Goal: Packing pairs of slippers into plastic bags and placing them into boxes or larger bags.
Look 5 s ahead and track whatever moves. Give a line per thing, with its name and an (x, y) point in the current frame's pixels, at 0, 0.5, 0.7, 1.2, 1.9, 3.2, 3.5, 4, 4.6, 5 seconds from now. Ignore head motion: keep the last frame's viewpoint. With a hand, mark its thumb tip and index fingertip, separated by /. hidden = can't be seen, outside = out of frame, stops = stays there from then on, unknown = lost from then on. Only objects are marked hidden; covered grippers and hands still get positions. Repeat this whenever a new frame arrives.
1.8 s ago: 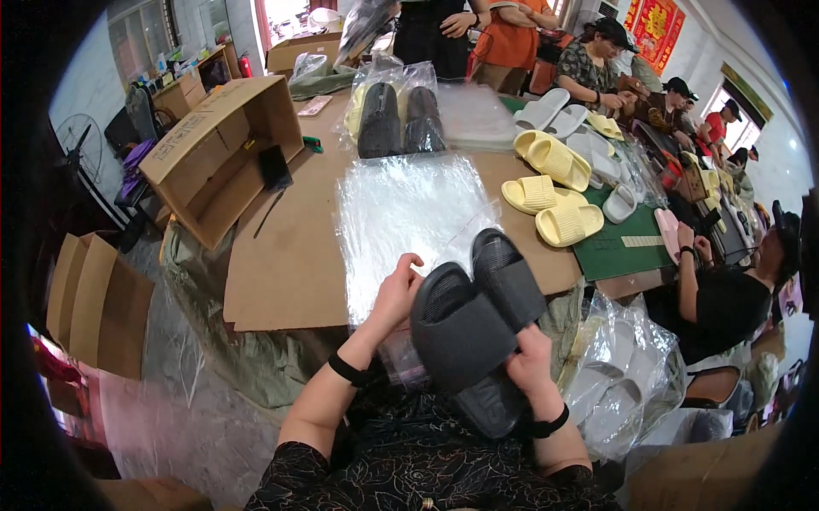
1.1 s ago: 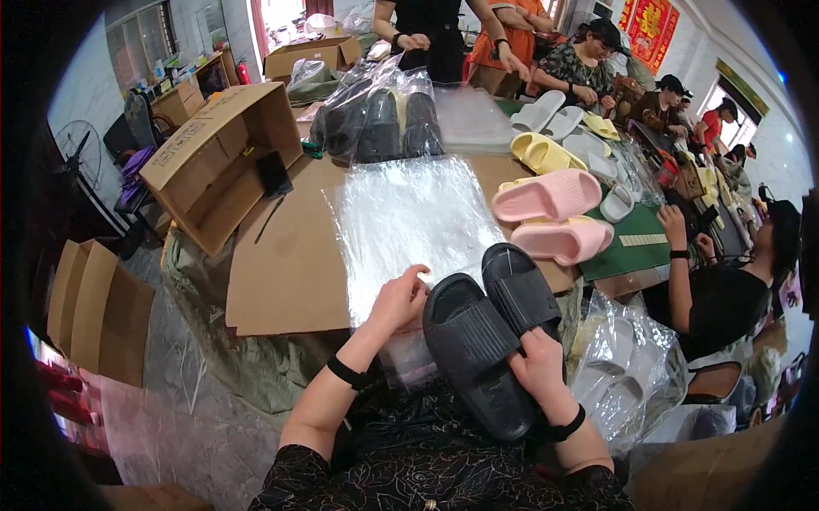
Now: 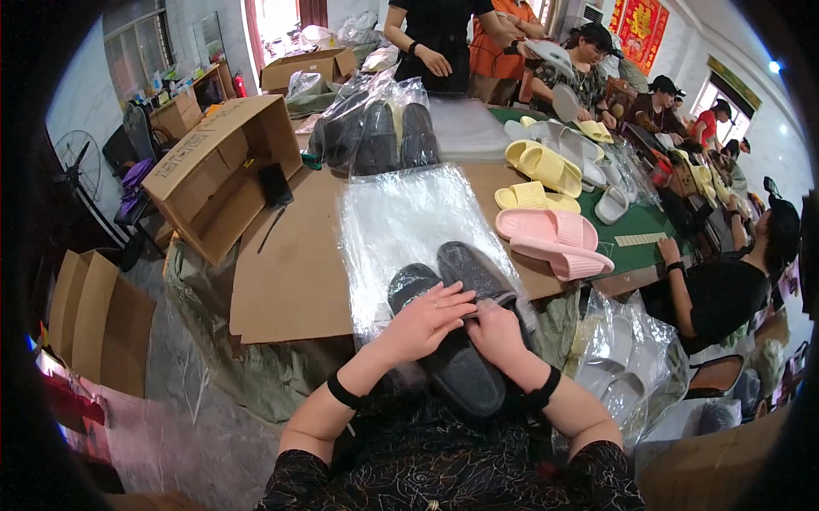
pair of black slippers: (457, 319) (416, 236) (414, 245) (420, 247) (362, 250) (275, 265) stops
pair of pink slippers: (554, 241) (554, 241) (554, 241) (554, 241) (554, 241) (451, 253) (444, 275) (431, 272) (537, 295) (548, 317)
clear plastic bag: (429, 262) (426, 260) (425, 267) (428, 275) (369, 272) (283, 281) stops
clear plastic bag: hidden hidden hidden hidden (413, 264) (413, 264) (413, 264) (413, 264) (423, 262) (430, 262)
left hand: (456, 321)/(473, 306) (437, 339)/(453, 321) (386, 304)/(381, 286) (390, 277)/(364, 272) (328, 284)/(309, 262) (430, 329)/(430, 300) (422, 328)/(428, 303) (425, 329)/(426, 302) (410, 299)/(406, 295) (436, 304)/(427, 300)
right hand: (467, 318)/(475, 311) (419, 233)/(434, 229) (414, 274)/(432, 247) (462, 283)/(472, 263) (440, 286)/(449, 265) (503, 206)/(499, 222) (461, 252)/(465, 262) (436, 267)/(448, 264) (548, 294)/(545, 293) (553, 316)/(551, 303)

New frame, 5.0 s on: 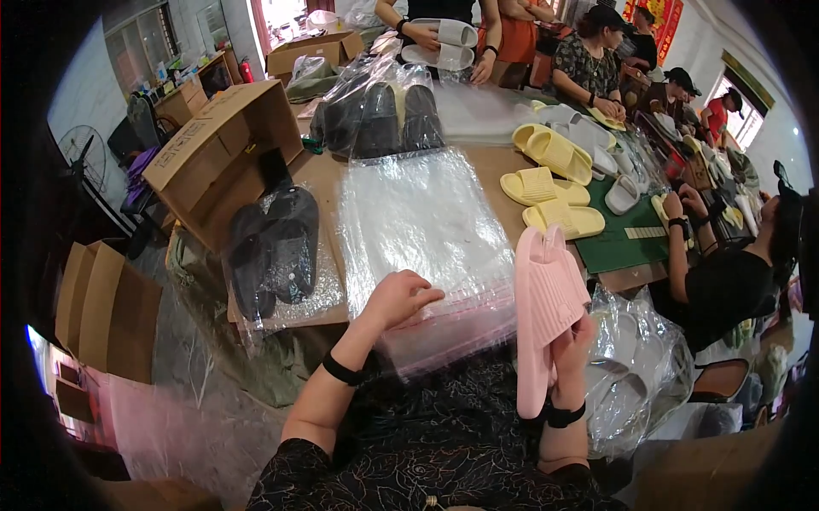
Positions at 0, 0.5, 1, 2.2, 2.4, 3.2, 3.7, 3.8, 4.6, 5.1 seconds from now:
pair of pink slippers: (548, 313) (537, 316) (482, 340) (433, 247) (438, 238) (384, 207) (267, 225) stops
pair of yellow slippers: (566, 220) (566, 220) (566, 220) (566, 220) (566, 220) (566, 220) (566, 220) (566, 220) (542, 193) (530, 155)
clear plastic bag: (429, 249) (423, 249) (418, 249) (435, 260) (428, 252) (408, 231) (275, 242) (273, 239) (274, 247) (274, 247)
left hand: (434, 293)/(426, 289) (421, 284)/(418, 280) (442, 292)/(441, 287) (448, 234)/(423, 240) (448, 231)/(428, 234) (387, 196)/(379, 202) (273, 228)/(251, 223) (268, 233)/(245, 224) (413, 332)/(416, 300) (414, 331)/(416, 296)
right hand: (555, 310)/(554, 296) (544, 310)/(544, 300) (487, 338)/(493, 330) (509, 270)/(508, 261) (495, 279)/(498, 269) (505, 281)/(505, 276) (537, 241)/(539, 239) (562, 221)/(564, 217) (550, 194)/(550, 185) (538, 150)/(540, 140)

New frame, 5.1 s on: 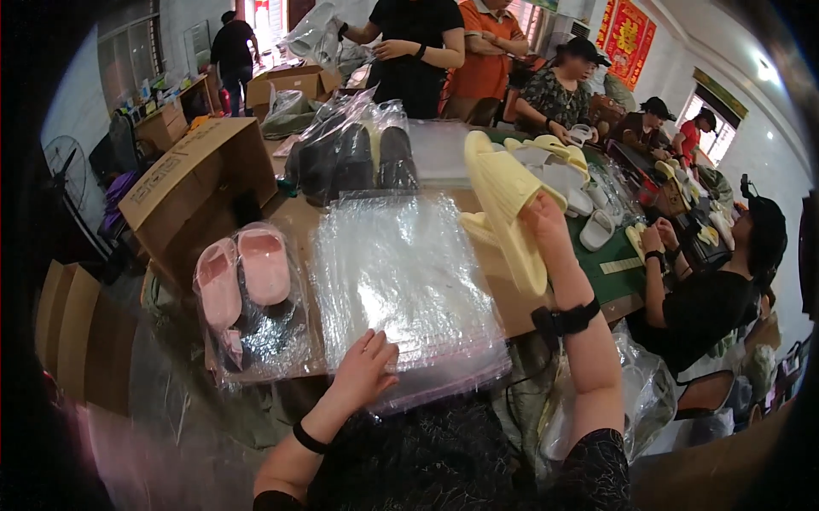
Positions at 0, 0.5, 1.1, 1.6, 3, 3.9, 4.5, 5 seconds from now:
pair of yellow slippers: (509, 208) (410, 312) (415, 296) (539, 335) (458, 368) (412, 297) (431, 286) (369, 250)
clear plastic bag: (406, 291) (406, 291) (406, 291) (404, 291) (406, 294) (405, 306) (411, 302) (372, 276)
left hand: (393, 380)/(394, 347) (398, 380)/(394, 344) (399, 377)/(398, 343) (399, 346)/(400, 330) (421, 353)/(428, 345) (394, 347)/(389, 334) (436, 274)/(419, 279) (376, 243)/(359, 248)
right hand: (517, 201)/(518, 189) (419, 321)/(430, 299) (420, 290)/(428, 289) (544, 333)/(535, 325) (451, 360)/(463, 358) (428, 393)/(422, 369) (470, 312)/(472, 304) (540, 260)/(542, 263)

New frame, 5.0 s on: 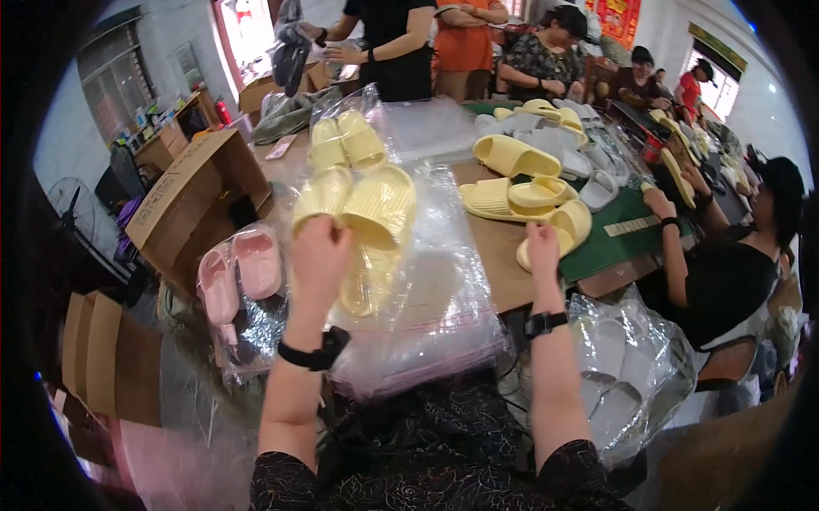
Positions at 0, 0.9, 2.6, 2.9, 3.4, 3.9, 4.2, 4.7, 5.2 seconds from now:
pair of yellow slippers: (354, 230) (248, 247) stops
pair of yellow slippers: (552, 221) (561, 176) (472, 259) (461, 254) (421, 275) (429, 281) (428, 280) stops
clear plastic bag: (365, 255) (256, 273) (250, 279) stops
left hand: (363, 223)/(349, 230) (250, 262)/(227, 249) (373, 296)/(350, 275) (358, 310)/(351, 284) (401, 293)/(383, 259) (376, 292)/(361, 264) (378, 290)/(360, 264) (383, 291)/(358, 263) (394, 286)/(354, 260)
right hand: (547, 229)/(551, 232) (595, 165)/(587, 180) (496, 227)/(492, 245) (496, 219)/(491, 239) (439, 246)/(436, 259) (425, 263)/(432, 273) (412, 275)/(429, 278) (403, 291)/(432, 279) (410, 276)/(433, 275)

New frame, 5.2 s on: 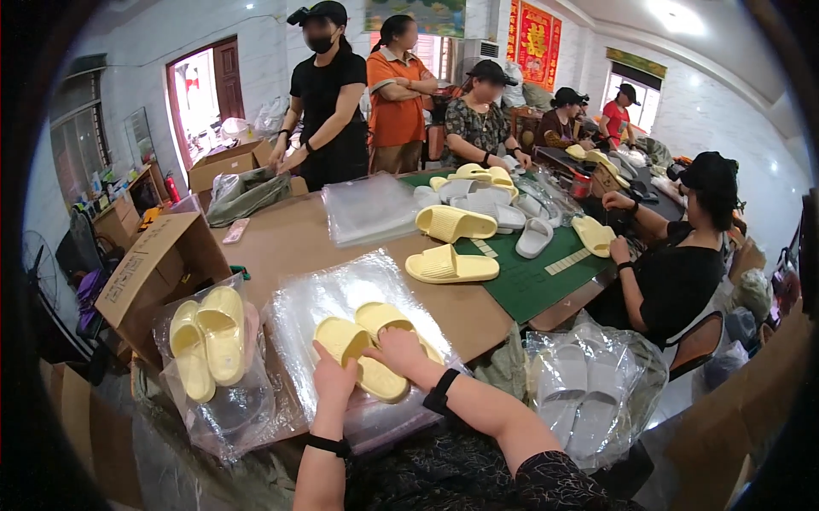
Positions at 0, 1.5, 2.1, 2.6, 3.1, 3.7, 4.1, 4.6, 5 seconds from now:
pair of yellow slippers: (375, 349) (509, 356) (434, 409) (419, 398) (372, 344) stops
green woven sack: (215, 464) (215, 464) (215, 464) (215, 464) (215, 464) (215, 464) (215, 464) (196, 423) (182, 461)
left hand: (352, 361)/(310, 342) (368, 382)/(365, 379) (365, 374)/(367, 374) (394, 391)/(396, 384) (387, 428)/(388, 418) (260, 462)/(258, 461) (289, 450)/(291, 445) (314, 495)/(306, 493) outside
right hand: (365, 349)/(385, 344) (517, 357)/(510, 348) (438, 415)/(447, 407) (418, 397)/(434, 397) (375, 340)/(389, 336) (295, 352)/(295, 349) (309, 326)/(325, 346) (263, 330)/(279, 346) (245, 365)/(247, 367)

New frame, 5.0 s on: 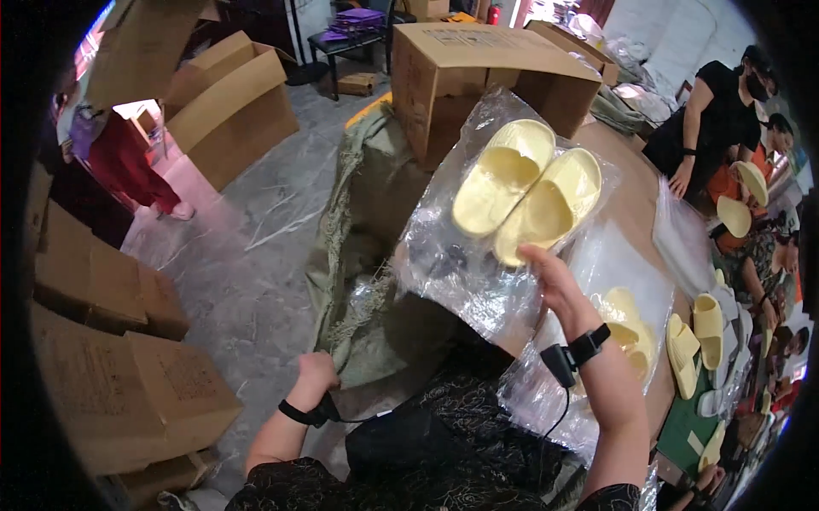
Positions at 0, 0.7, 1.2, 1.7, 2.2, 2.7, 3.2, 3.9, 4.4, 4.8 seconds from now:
pair of pink slippers: hidden (522, 219) (398, 244) (361, 291) (345, 291) (345, 291) hidden hidden hidden hidden
pair of yellow slippers: (527, 192) (438, 227) (326, 290) (395, 332) (396, 330) (396, 330) hidden hidden hidden hidden
clear plastic bag: hidden (507, 235) (409, 253) (363, 295) (345, 296) (345, 296) hidden hidden hidden hidden
clear plastic bag: (502, 220) (407, 241) (320, 294) (391, 333) (393, 336) (393, 336) hidden hidden hidden hidden
green woven sack: (365, 268) (328, 366) (327, 380) (346, 336) (345, 349) (341, 342) (364, 328) (348, 313) (348, 310) (363, 317)
left hand: (336, 382)/(324, 369) (334, 370)/(283, 344) (340, 376)/(285, 340) (334, 370)/(280, 338) (340, 389)/(297, 357) (387, 434)/(390, 414) (361, 371)/(335, 334) (248, 288)/(246, 271) (270, 268)/(254, 258) (249, 291)/(228, 220)
right hand: (521, 247)/(512, 244) (413, 287)/(422, 273) (361, 351)/(366, 343) (375, 381)/(400, 373) (380, 372)/(391, 369) (356, 368)/(346, 350) (350, 418)/(334, 407) (412, 339)/(436, 328) (399, 363)/(411, 328) (424, 329)/(436, 287)

